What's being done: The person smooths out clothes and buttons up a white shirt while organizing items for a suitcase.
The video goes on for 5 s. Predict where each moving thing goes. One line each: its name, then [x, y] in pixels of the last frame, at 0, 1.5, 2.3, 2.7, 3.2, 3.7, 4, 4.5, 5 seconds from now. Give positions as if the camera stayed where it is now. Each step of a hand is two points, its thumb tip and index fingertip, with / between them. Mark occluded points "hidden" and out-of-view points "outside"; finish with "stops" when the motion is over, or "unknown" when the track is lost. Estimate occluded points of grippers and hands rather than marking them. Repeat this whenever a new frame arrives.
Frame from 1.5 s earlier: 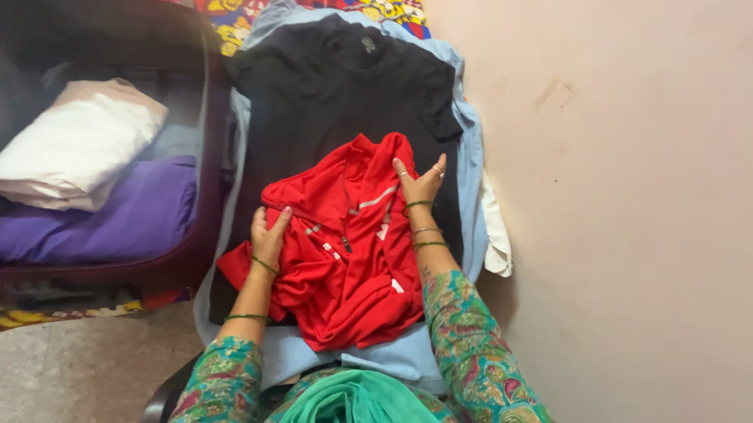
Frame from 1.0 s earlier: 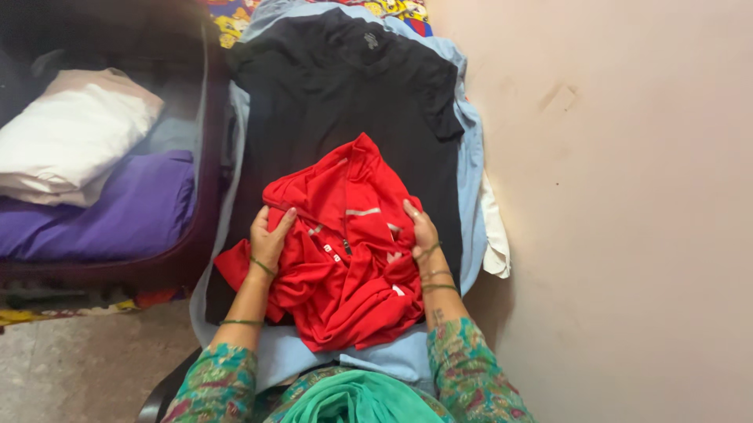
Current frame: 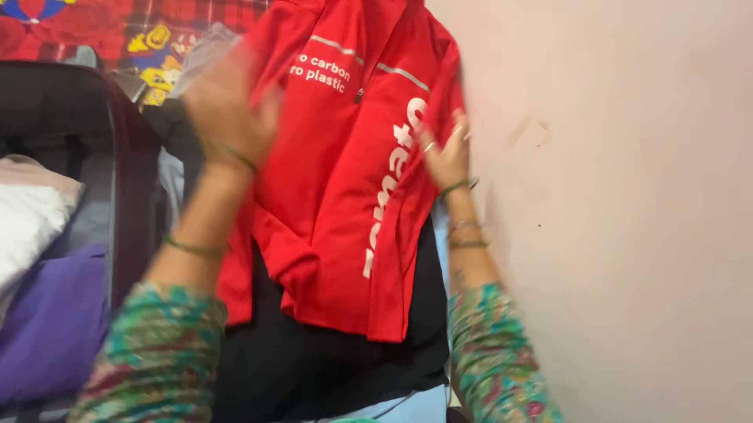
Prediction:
red Zomato long-sleeve shirt: [341, 165] [327, 203] [324, 236] [317, 238] [327, 220] [316, 200] [312, 202] [314, 214] [309, 219]
left hand: [274, 97]/[251, 67] [206, 304]/[196, 284] [283, 352]/[273, 343] [290, 283]/[279, 280] [303, 132]/[284, 127] [231, 45]/[212, 44] [276, 156]/[245, 126] [313, 273]/[273, 223] [309, 264]/[271, 223]
right hand: [421, 128]/[460, 108] [385, 280]/[401, 248] [457, 285]/[465, 274] [389, 238]/[418, 207] [377, 236]/[396, 210] stops

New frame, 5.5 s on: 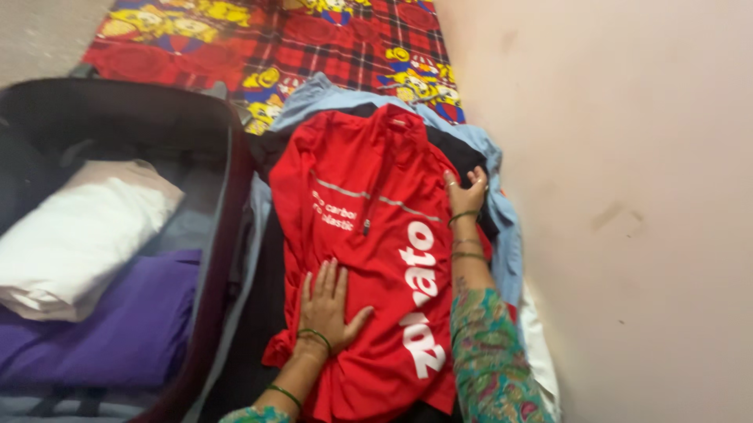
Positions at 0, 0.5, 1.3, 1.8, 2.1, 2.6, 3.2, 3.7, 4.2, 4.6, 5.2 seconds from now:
red Zomato long-sleeve shirt: [371, 270] [374, 254] [370, 264] [373, 263] [376, 260] [381, 263] [387, 270] [377, 262] stops
left hand: [369, 309]/[340, 266] [370, 307]/[341, 259] [371, 316]/[340, 267] [368, 314]/[339, 269] [369, 314]/[341, 268] [374, 317]/[345, 270] [371, 318]/[341, 271] [327, 285]/[307, 260] [233, 192]/[223, 183] [231, 136]/[243, 124] [291, 134]/[276, 104]
right hand: [445, 170]/[479, 162] [455, 118]/[458, 125] [456, 227]/[453, 221] [466, 266]/[493, 242] [486, 305]/[491, 285] [436, 332]/[457, 322] [494, 368]/[517, 338] [389, 303]/[414, 279] stops

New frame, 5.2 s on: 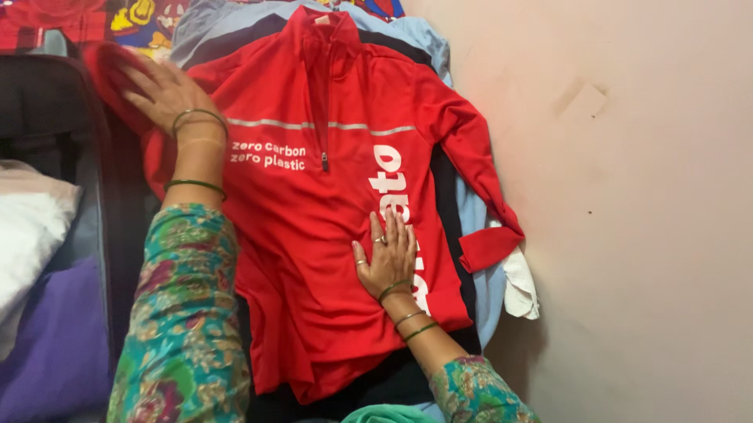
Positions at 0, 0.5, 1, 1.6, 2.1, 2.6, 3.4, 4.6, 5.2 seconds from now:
red Zomato long-sleeve shirt: [327, 206] [330, 205] [316, 202] [309, 212] [316, 236] [321, 244] [312, 224] [319, 234] [322, 221]
left hand: [190, 80]/[154, 44] [191, 94]/[142, 80] [289, 305]/[229, 276] [199, 401]/[190, 378] [222, 396]/[181, 387] [197, 407]/[183, 394] [218, 211]/[178, 189] [223, 132]/[193, 111] [240, 106]/[178, 86]
right hand: [356, 243]/[375, 210] [361, 243]/[381, 211] [349, 245]/[369, 215] [346, 250]/[369, 213] [440, 293]/[459, 277] [477, 280]/[493, 276] [369, 250]/[395, 218] [367, 262]/[393, 230] [368, 259]/[395, 223]

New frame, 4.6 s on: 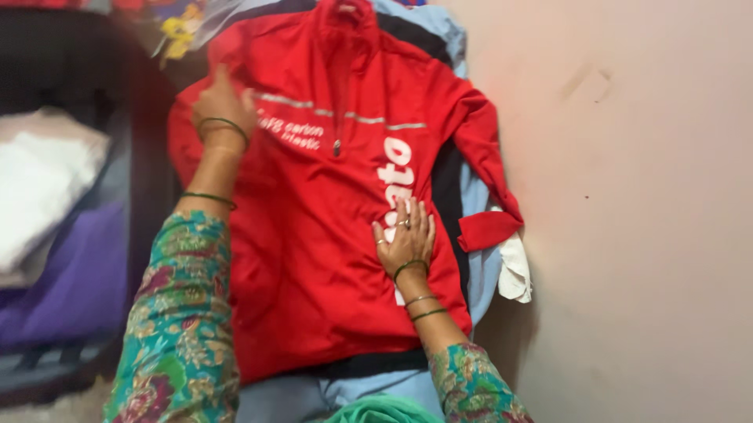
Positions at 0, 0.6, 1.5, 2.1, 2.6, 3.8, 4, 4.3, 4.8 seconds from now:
red Zomato long-sleeve shirt: [332, 194] [354, 147] [307, 197] [284, 147] [303, 157] [296, 189] [291, 204] [273, 230] [251, 275]
left hand: [249, 92]/[223, 69] [264, 71]/[208, 49] [334, 239]/[285, 194] [333, 232]/[284, 185] [334, 235]/[286, 189] [329, 234]/[281, 189] stops
right hand: [375, 224]/[401, 196] [376, 221]/[404, 188] [376, 209]/[397, 185] [344, 61]/[352, 27] [440, 73]/[454, 52] [467, 180]/[491, 157] [472, 217]/[495, 194] [515, 237]/[517, 208] [361, 236]/[380, 200]

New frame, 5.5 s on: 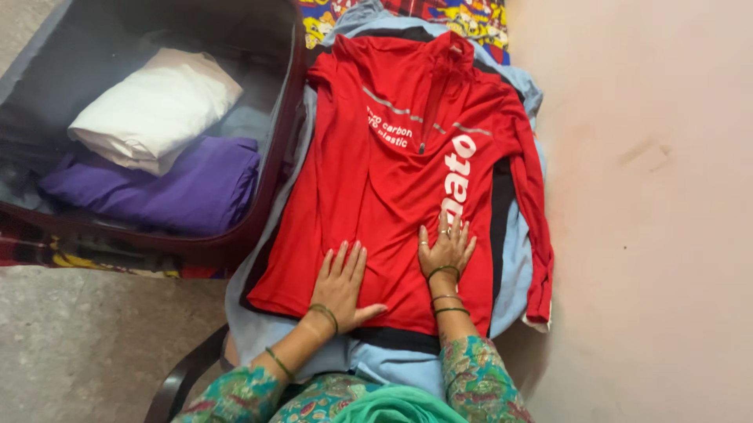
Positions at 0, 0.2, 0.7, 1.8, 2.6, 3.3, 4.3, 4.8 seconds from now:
white button-up shirt: [155, 109] [155, 109] [168, 93] [341, 69] [391, 222] [382, 231] [442, 338] [386, 357]
left hand: [385, 308]/[361, 248] [375, 304]/[354, 264] [221, 133]/[193, 110] [256, 115]/[256, 110] [363, 273]/[346, 262] [358, 331]/[369, 324] [298, 280]/[305, 256] [283, 247]/[304, 205]
right hand: [422, 229]/[446, 210] [422, 229]/[447, 210] [423, 229]/[447, 209] [420, 229]/[443, 210] [425, 247]/[442, 229] [429, 274]/[460, 238] outside outside

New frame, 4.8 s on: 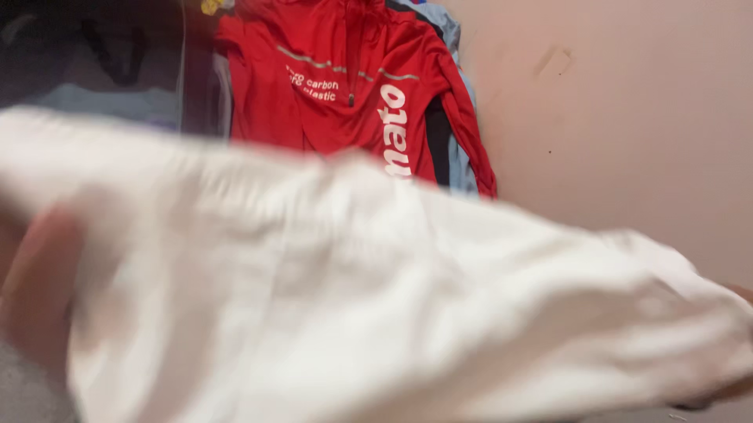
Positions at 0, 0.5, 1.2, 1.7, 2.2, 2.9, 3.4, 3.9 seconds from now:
white button-up shirt: [353, 294] [369, 136] [346, 146] [344, 146] [353, 149] [344, 150] [346, 169] [350, 171]
left hand: [200, 194]/[216, 155] [216, 36]/outside [346, 237]/[325, 206] [180, 163]/[192, 167] [313, 259]/[293, 253] [302, 247]/[307, 240] [247, 258]/[225, 244] [324, 209]/[306, 171]
right hand: [699, 200]/[714, 199] [552, 82]/[569, 71] [372, 222]/[368, 234] [514, 190]/[501, 172] [361, 259]/[400, 233] [369, 249]/[380, 224] [437, 256]/[452, 229] [341, 210]/[361, 172]

